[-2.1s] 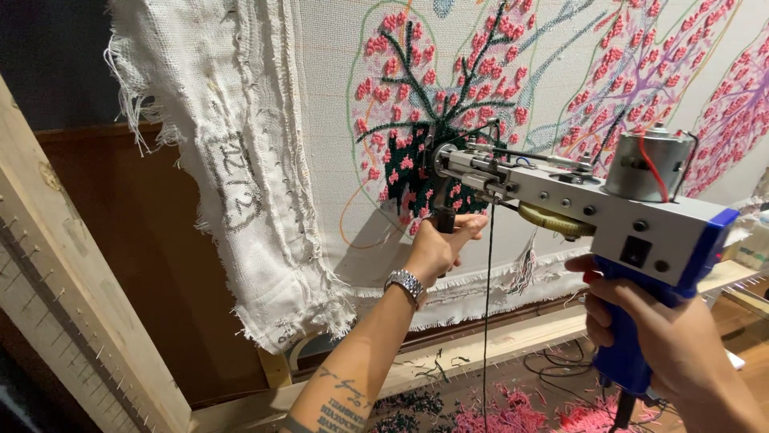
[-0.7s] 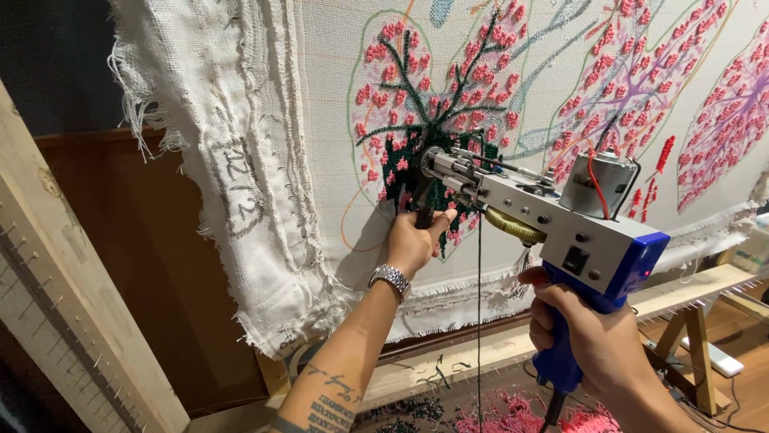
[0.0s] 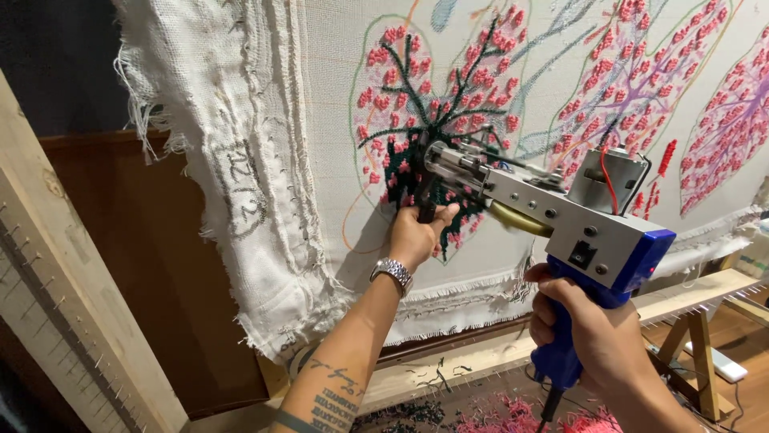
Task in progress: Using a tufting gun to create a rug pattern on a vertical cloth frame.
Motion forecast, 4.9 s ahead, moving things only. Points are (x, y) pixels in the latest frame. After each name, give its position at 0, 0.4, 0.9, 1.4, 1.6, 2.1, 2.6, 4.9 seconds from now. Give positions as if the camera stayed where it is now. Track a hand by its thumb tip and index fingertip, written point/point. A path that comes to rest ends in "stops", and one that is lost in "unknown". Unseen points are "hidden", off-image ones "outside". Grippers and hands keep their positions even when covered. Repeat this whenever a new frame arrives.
silver and blue tufting gun: (565, 221) (565, 221) (556, 227) (547, 223) (545, 225) (571, 217) (616, 228) (654, 284)
left hand: (456, 211)/(448, 221) (459, 205)/(451, 216) (425, 201)/(439, 214) (454, 203)/(447, 216) (450, 201)/(444, 210) (458, 204)/(446, 220) (477, 208)/(481, 206) (530, 297)/(544, 298)
right hand: (547, 284)/(530, 280) (552, 283)/(529, 272) (543, 287)/(532, 283) (544, 281)/(530, 270) (530, 286)/(527, 273) (556, 280)/(537, 277) (615, 306)/(583, 288) unknown

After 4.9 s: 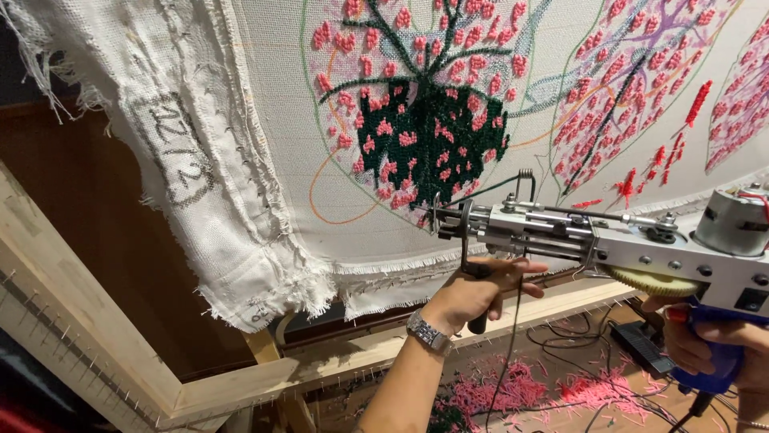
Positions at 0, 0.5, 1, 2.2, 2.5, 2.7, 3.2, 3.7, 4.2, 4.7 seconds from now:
silver and blue tufting gun: (663, 259) (665, 255) (653, 251) (628, 219) (624, 212) (630, 204) (643, 185) (666, 139) (641, 129) (581, 146)
left hand: (520, 273)/(537, 274) (519, 283)/(535, 281) (518, 264)/(532, 269) (483, 235)/(507, 242) (478, 235)/(503, 237) (479, 231)/(506, 235) (477, 224)/(513, 230) (496, 148)/(515, 179) (489, 145)/(507, 176) (468, 150)/(476, 169)

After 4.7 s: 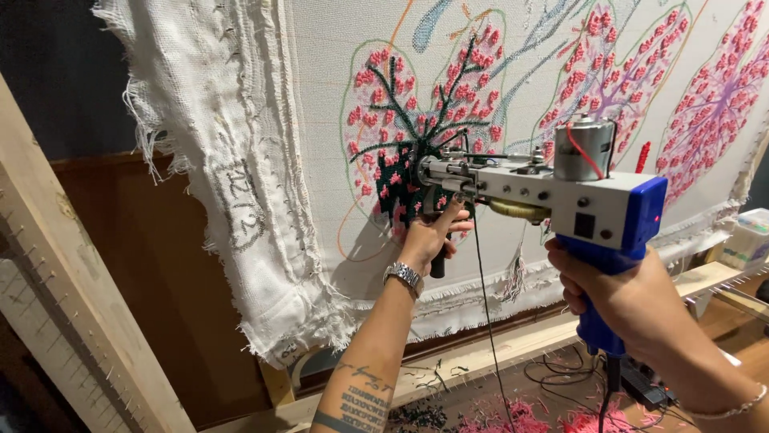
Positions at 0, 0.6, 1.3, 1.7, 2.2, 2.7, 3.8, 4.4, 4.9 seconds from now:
silver and blue tufting gun: (548, 200) (571, 218) (545, 210) (538, 222) (541, 222) (536, 218) (541, 214) (541, 210) (547, 204)
left hand: (460, 202)/(466, 217) (459, 226)/(449, 241) (444, 217)/(436, 232) (439, 215)/(421, 241) (439, 215)/(421, 241) (439, 215)/(425, 237) (440, 212)/(435, 225) (439, 207)/(435, 218) (438, 197)/(437, 207)
right hand: (553, 253)/(557, 251) (573, 283)/(567, 275) (543, 269)/(538, 260) (528, 281)/(520, 277) (528, 279)/(517, 272) (523, 277)/(520, 275) (532, 273)/(522, 272) (530, 269)/(522, 271) (537, 266)/(525, 265)

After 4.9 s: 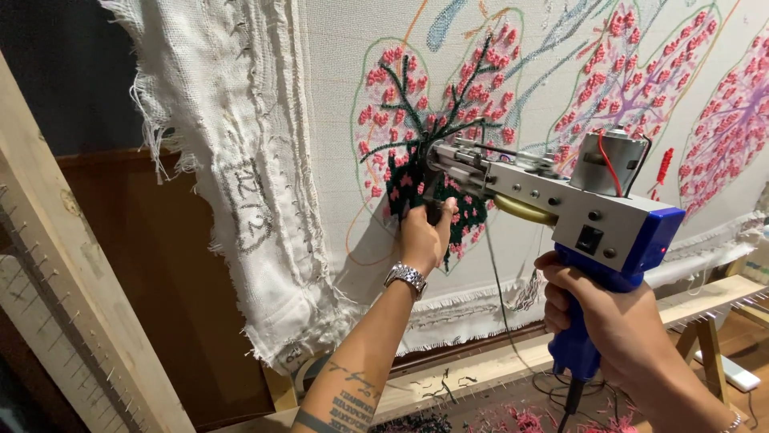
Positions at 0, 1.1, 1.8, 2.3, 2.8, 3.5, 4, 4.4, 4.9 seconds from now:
silver and blue tufting gun: (567, 207) (645, 244) (647, 238) (647, 242) (653, 240) (651, 241) (657, 237) stops
left hand: (452, 198)/(451, 208) (526, 241)/(533, 246) (468, 177)/(457, 170) (452, 158)/(451, 153) (454, 162)/(450, 153) (455, 166)/(444, 159) (438, 145)/(435, 149) (447, 161)/(442, 152) (447, 157)/(442, 148)
right hand: (557, 272)/(543, 270) (653, 312)/(623, 290) (657, 301)/(618, 281) (657, 306)/(616, 286) (663, 305)/(621, 283) (659, 307)/(619, 285) (665, 304)/(628, 283) stops

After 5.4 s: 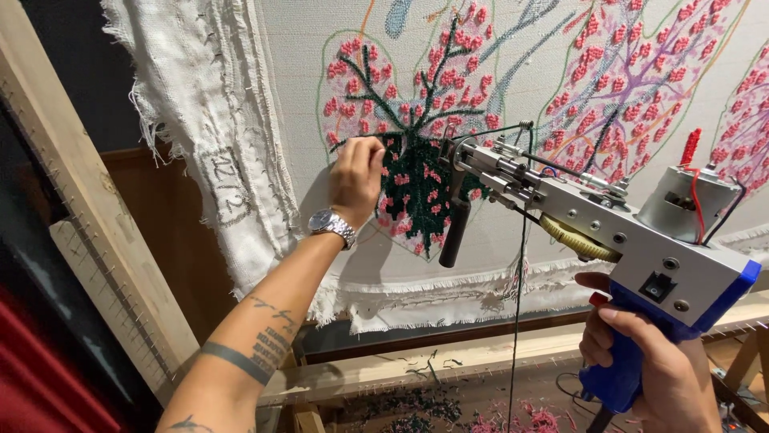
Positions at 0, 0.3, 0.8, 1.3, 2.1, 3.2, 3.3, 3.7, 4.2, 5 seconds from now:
silver and blue tufting gun: (613, 235) (615, 236) (609, 238) (605, 238) (602, 237) (668, 234) (671, 233) (670, 231) (604, 254) (564, 261)
left hand: (382, 150)/(380, 150) (384, 158)/(380, 151) (384, 154)/(388, 148) (387, 157)/(388, 142) (388, 173)/(379, 158) (441, 174)/(436, 124) (458, 202)/(461, 157) (491, 297)/(495, 273) (422, 255)/(437, 251) (423, 253)/(436, 263)
right hand: (610, 310)/(582, 286) (611, 311)/(589, 287) (607, 314)/(579, 289) (602, 312)/(578, 292) (598, 311)/(579, 289) (666, 319)/(636, 295) (671, 318)/(638, 292) (671, 321)/(638, 290) (616, 337)/(596, 305) (618, 312)/(580, 304)

